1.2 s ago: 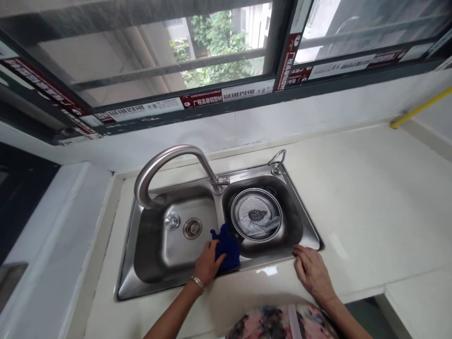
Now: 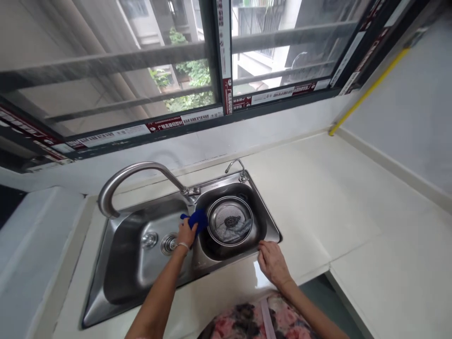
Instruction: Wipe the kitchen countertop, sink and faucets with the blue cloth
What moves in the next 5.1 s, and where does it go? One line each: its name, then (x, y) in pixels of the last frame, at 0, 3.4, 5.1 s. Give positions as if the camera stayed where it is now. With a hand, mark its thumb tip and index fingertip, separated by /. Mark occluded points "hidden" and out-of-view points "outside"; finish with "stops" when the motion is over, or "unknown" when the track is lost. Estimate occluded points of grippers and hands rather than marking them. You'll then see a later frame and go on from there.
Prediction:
blue cloth: (197, 221) (200, 238) (197, 208)
round steel strainer basket with scouring pads: (230, 221) (234, 223) (242, 224)
left hand: (195, 222)/(189, 220) (192, 243)/(189, 241) (194, 209)/(189, 209)
right hand: (261, 251)/(256, 250) (248, 233)/(250, 232) (257, 239)/(264, 242)

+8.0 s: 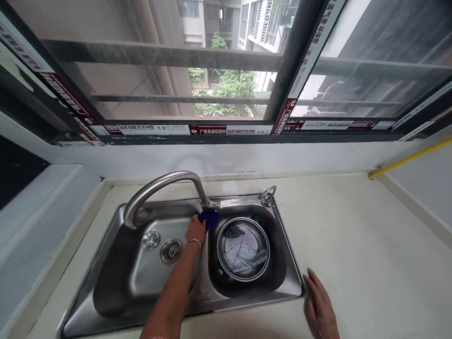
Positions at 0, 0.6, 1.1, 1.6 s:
blue cloth: (209, 218) (207, 246) (199, 262) hidden
left hand: (203, 219)/(198, 218) (201, 250)/(199, 244) (193, 267)/(192, 258) unknown

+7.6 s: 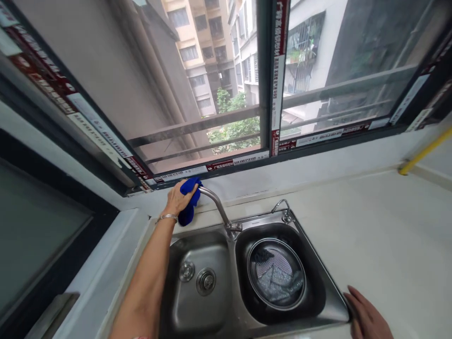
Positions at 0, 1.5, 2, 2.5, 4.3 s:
blue cloth: (189, 199) (214, 207) (254, 214) (288, 282) (249, 222)
large steel gooseneck faucet: (203, 190) (197, 194) (223, 192) (223, 192) (199, 196)
left hand: (196, 187)/(191, 185) (235, 211)/(236, 208) (253, 200)/(251, 198) (263, 236)/(258, 219) (191, 185)/(190, 188)
right hand: (354, 316)/(344, 295) (356, 315)/(345, 291) (355, 314)/(347, 290) (291, 265)/(280, 258) (249, 222)/(248, 212)

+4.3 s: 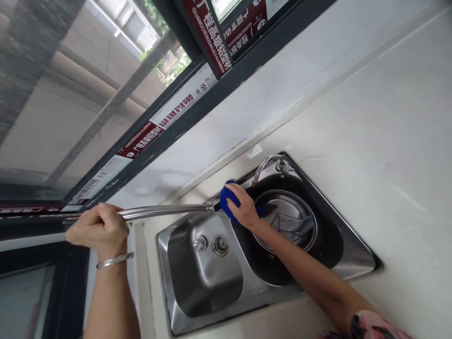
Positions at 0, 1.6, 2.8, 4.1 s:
blue cloth: (230, 200) (230, 196) (209, 204) (252, 233)
large steel gooseneck faucet: (134, 214) (134, 215) (92, 241) (32, 310)
left hand: (106, 208)/(118, 205) (103, 211)/(121, 206) (112, 208)/(120, 224) (94, 255)/(108, 236)
right hand: (230, 201)/(225, 187) (228, 195)/(224, 191) (193, 197)/(198, 196) (246, 227)/(249, 213)

